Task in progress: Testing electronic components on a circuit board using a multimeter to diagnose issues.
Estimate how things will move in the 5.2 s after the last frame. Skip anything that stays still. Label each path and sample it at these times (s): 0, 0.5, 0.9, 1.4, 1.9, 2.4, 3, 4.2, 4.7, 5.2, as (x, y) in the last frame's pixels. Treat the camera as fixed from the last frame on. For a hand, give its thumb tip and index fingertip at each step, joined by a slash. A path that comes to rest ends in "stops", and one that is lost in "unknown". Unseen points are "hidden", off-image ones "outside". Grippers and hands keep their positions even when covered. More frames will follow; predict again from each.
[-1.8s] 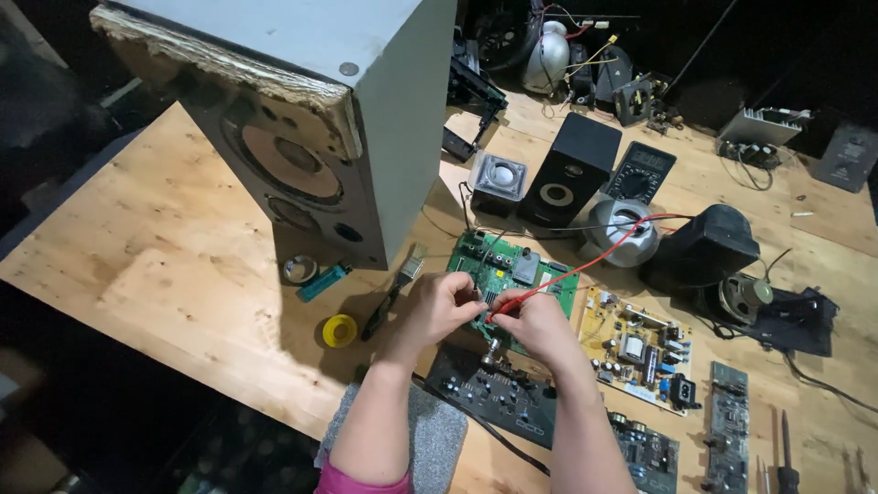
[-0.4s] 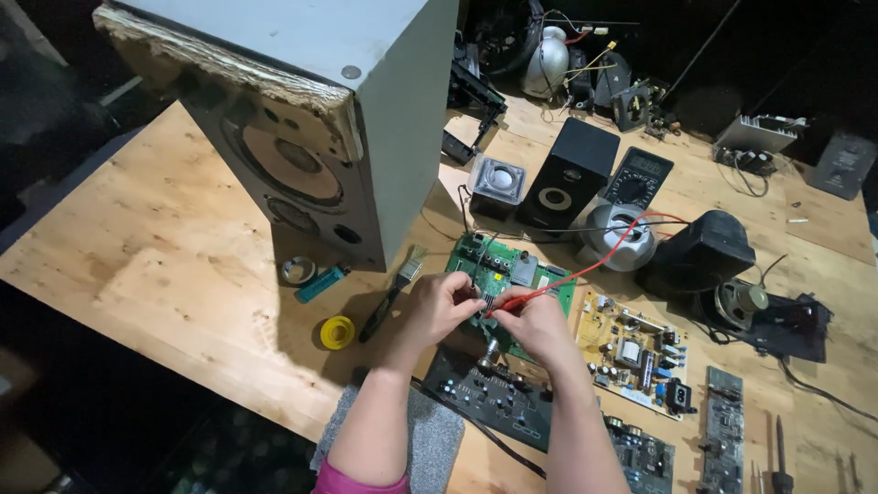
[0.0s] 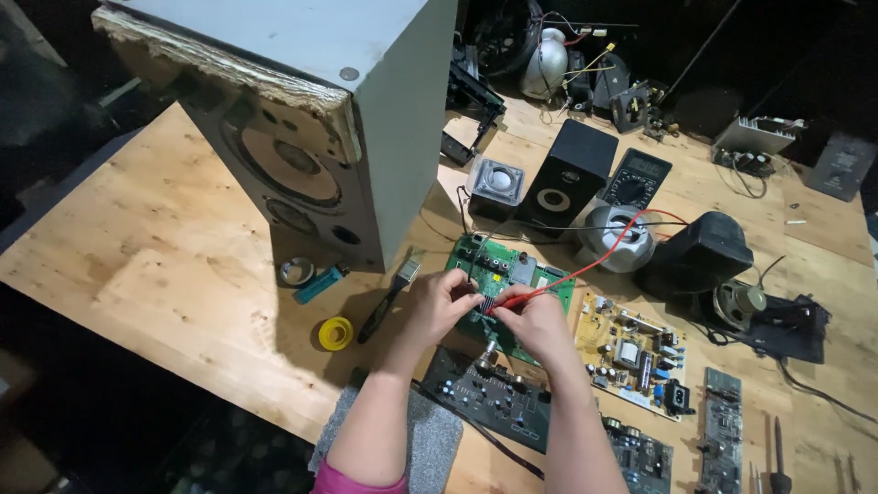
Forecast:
red multimeter probe: (513, 302) (519, 302) (519, 304) (519, 305) (516, 309) (522, 307) (533, 309) (528, 314) stops
black multimeter probe: (471, 288) (471, 286) (483, 292) (480, 292) (482, 296) (491, 298) stops
left hand: (479, 298)/(474, 292) (481, 301)/(480, 294) (486, 307)/(486, 302) (488, 305)/(485, 302) (488, 308)/(483, 307) (501, 314)/(494, 310) stops
right hand: (498, 315)/(490, 305) (510, 317)/(503, 308) (506, 318)/(499, 309) (506, 320)/(499, 310) (502, 327)/(495, 317) (511, 325)/(505, 317) (518, 328)/(513, 322) stops

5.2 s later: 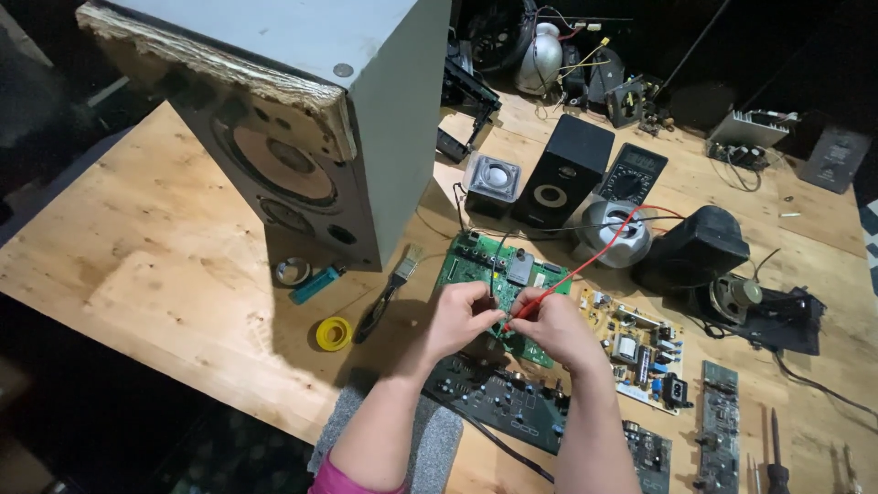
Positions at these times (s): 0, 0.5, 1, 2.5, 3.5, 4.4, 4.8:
left hand: (504, 313)/(492, 313) (503, 314)/(491, 313) (508, 319)/(493, 317) (504, 317)/(502, 314) (508, 320)/(505, 315) stops

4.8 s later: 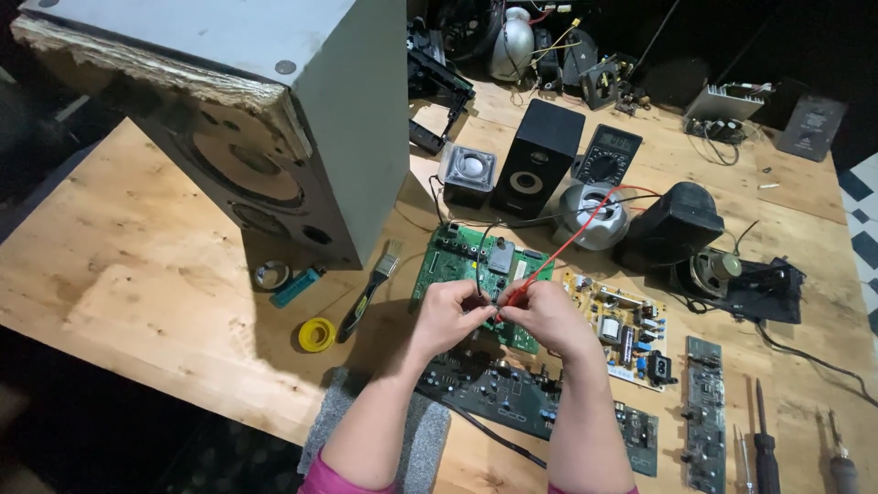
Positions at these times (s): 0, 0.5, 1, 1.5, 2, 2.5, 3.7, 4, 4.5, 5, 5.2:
black multimeter probe: (483, 294) (481, 293) (482, 294) (486, 296) (485, 294) (486, 295) (495, 306) stops
left hand: (489, 310)/(488, 306) (488, 308)/(485, 304) (491, 308)/(488, 304) (492, 312)/(490, 308) (492, 311)/(491, 306) (492, 310)/(493, 304) (503, 321)/(498, 319) (506, 326)/(490, 325) stops
right hand: (502, 314)/(497, 310) (500, 317)/(497, 315) (503, 315)/(504, 310) (499, 318)/(502, 318) (503, 312)/(505, 309) (506, 311)/(507, 307) (513, 320)/(516, 317) stops

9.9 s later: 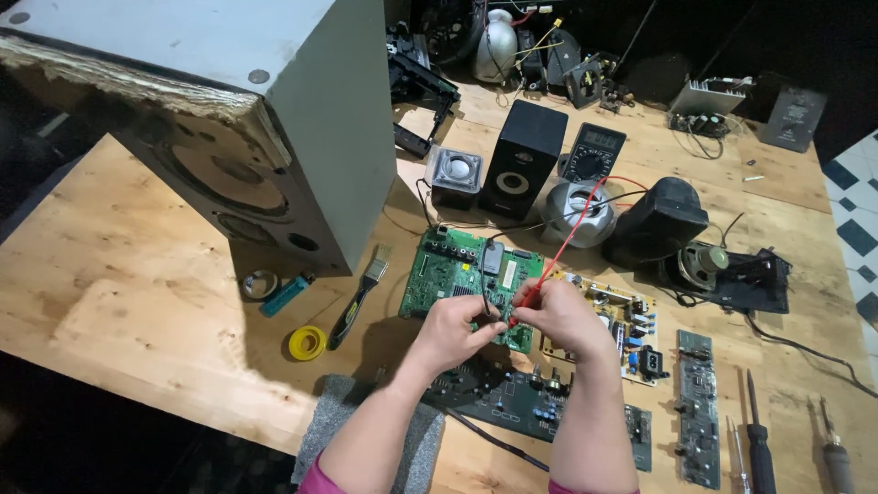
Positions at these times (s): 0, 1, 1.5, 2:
red multimeter probe: (527, 301) (523, 298) (514, 289) (499, 290)
black multimeter probe: (487, 307) (488, 307) (457, 293) (419, 264)
left hand: (497, 321)/(497, 318) (496, 321)/(497, 317) (466, 288)/(460, 274) (436, 277)/(434, 269)
right hand: (517, 317)/(516, 314) (507, 315)/(510, 312) (505, 310)/(500, 291) (492, 310)/(485, 298)

